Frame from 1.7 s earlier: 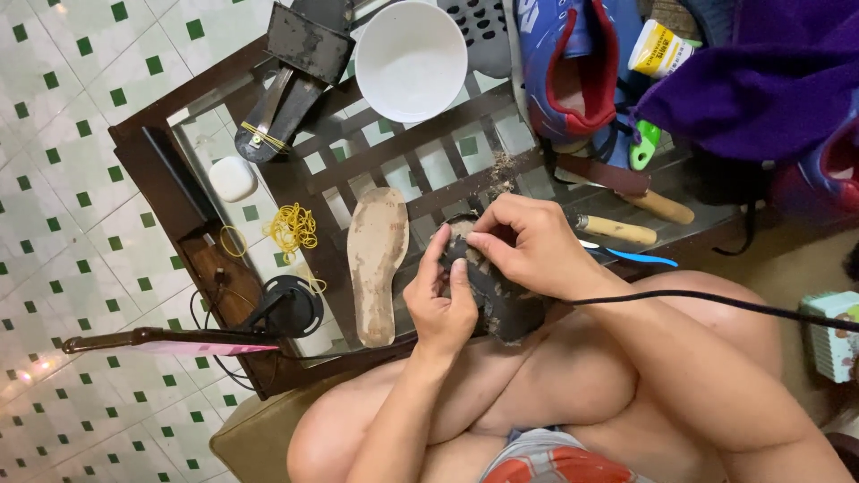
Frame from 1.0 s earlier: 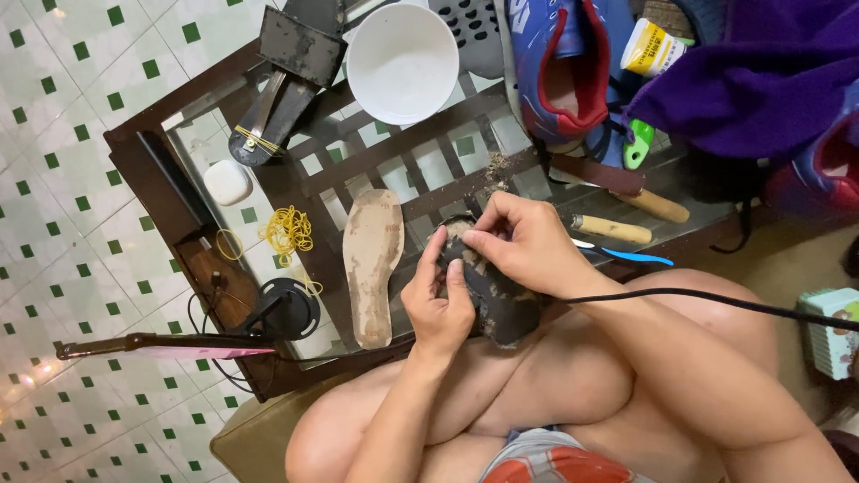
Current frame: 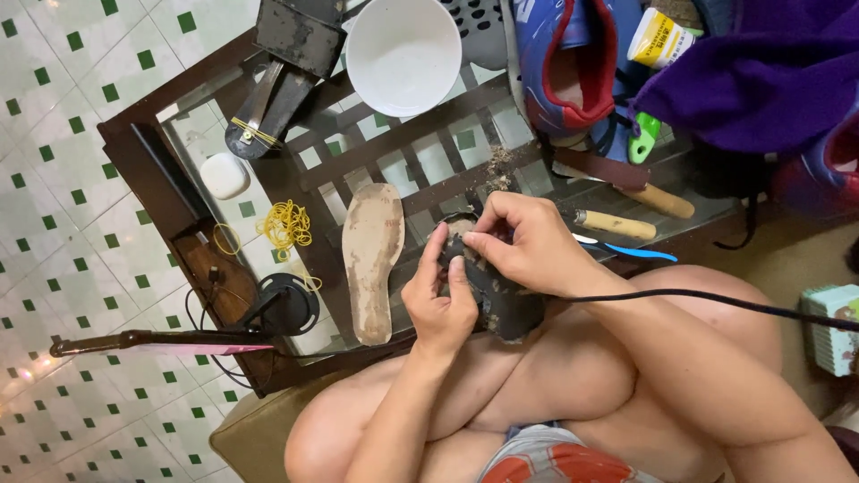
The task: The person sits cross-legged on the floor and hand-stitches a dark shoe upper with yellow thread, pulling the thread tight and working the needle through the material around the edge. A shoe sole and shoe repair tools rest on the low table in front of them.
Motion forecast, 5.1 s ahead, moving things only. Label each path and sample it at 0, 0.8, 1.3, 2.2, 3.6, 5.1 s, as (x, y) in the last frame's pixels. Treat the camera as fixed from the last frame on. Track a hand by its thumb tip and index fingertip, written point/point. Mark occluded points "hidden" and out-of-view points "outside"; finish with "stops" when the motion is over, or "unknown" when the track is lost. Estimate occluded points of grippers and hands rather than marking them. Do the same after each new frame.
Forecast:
right hand: (475, 242)/(480, 241) (473, 243)/(478, 240) (475, 231)/(477, 229) (476, 229)/(483, 229) (479, 241)/(479, 245) (468, 235)/(465, 232)

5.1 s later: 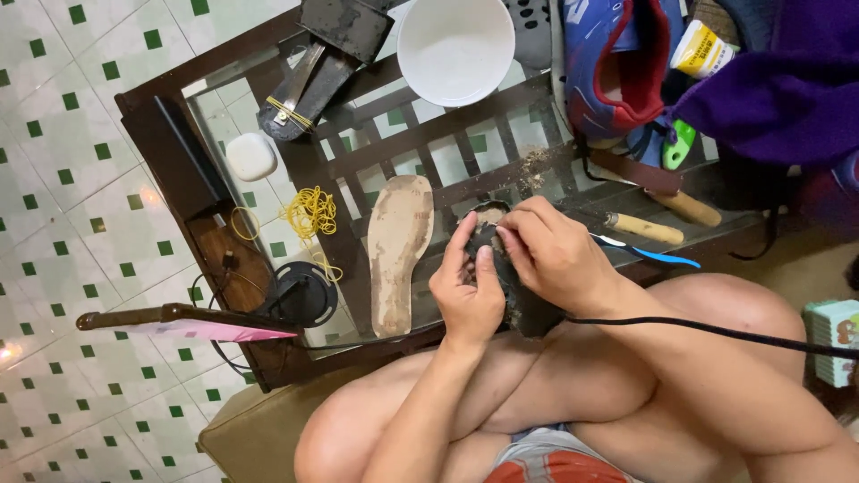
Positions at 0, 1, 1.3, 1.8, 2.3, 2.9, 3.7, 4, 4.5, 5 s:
worn black shoe with peeling lining: (513, 283) (496, 272) (491, 279) (500, 289) (514, 299) (518, 295) (497, 276) (498, 275) (510, 281) (492, 276)
left hand: (480, 248)/(472, 212) (472, 240)/(455, 215) (470, 241)/(431, 211) (471, 255)/(457, 206) (486, 267)/(474, 216) (482, 260)/(476, 218) (463, 252)/(457, 214) (463, 251)/(456, 215) (482, 255)/(479, 224) (461, 247)/(453, 215)
right hand: (504, 229)/(502, 226) (550, 171)/(546, 173) (548, 167)/(541, 168) (493, 247)/(491, 236) (498, 240)/(512, 249) (509, 225)/(519, 242) (530, 193)/(537, 192) (516, 210)/(511, 203) (501, 236)/(488, 222) (568, 194)/(552, 180)

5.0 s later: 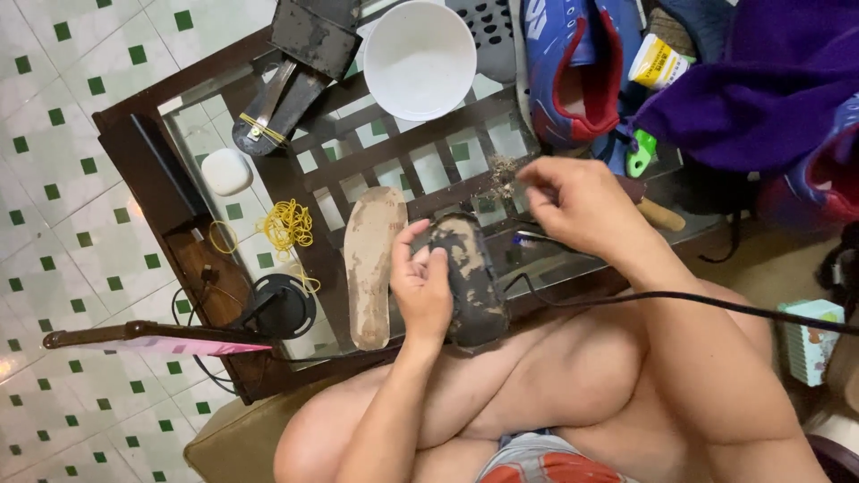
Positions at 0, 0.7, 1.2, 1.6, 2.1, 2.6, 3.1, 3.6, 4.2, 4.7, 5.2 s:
thin metal hand tool: hidden (587, 209) hidden hidden hidden (609, 215) (616, 221) (591, 194) hidden hidden hidden
left hand: (438, 251)/(429, 220) (420, 254)/(401, 226) (424, 254)/(403, 225) (424, 251)/(406, 223) (427, 253)/(406, 224) (423, 252)/(401, 224) (423, 252)/(401, 223) (422, 250)/(403, 222) stops
right hand: (537, 198)/(522, 185) (470, 221)/(510, 215) (517, 201)/(548, 197) (502, 202)/(533, 198) (497, 191)/(488, 191) (527, 214)/(495, 171) (543, 214)/(540, 154) (538, 217)/(536, 160) (528, 215)/(525, 162) (525, 214)/(517, 159) (525, 200)/(508, 164)

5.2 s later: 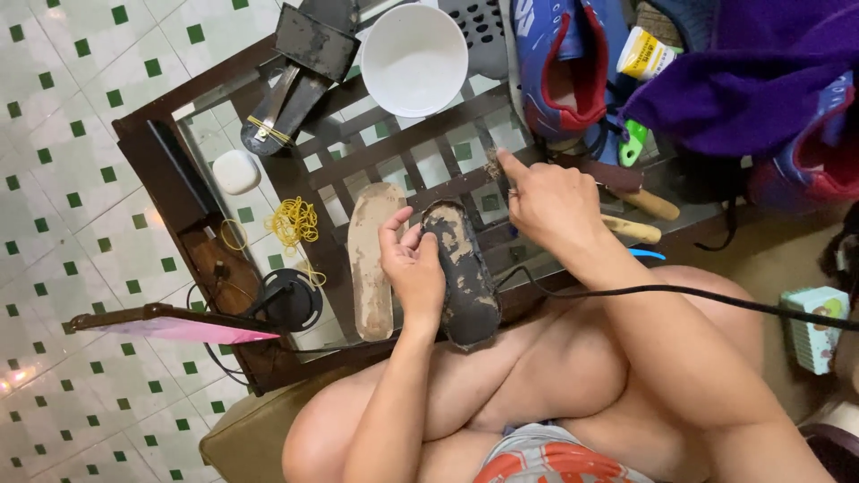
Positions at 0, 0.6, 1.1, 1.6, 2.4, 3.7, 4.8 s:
worn black shoe with peeling lining: (462, 274) (464, 273) (464, 273) (476, 269) (484, 264) (490, 265) (496, 270)
thin metal hand tool: hidden hidden hidden hidden (483, 209) (471, 224) (478, 231)
left hand: (428, 238)/(408, 209) (433, 238)/(412, 209) (431, 238)/(413, 210) (441, 240)/(436, 207) (453, 242)/(424, 212) (456, 243)/(437, 214) (471, 250)/(444, 221)
right hand: (521, 188)/(505, 154) (521, 184)/(498, 153) (520, 184)/(502, 160) (521, 228)/(510, 209) (501, 213)/(493, 208) (479, 230)/(482, 228) (493, 240)/(496, 236)

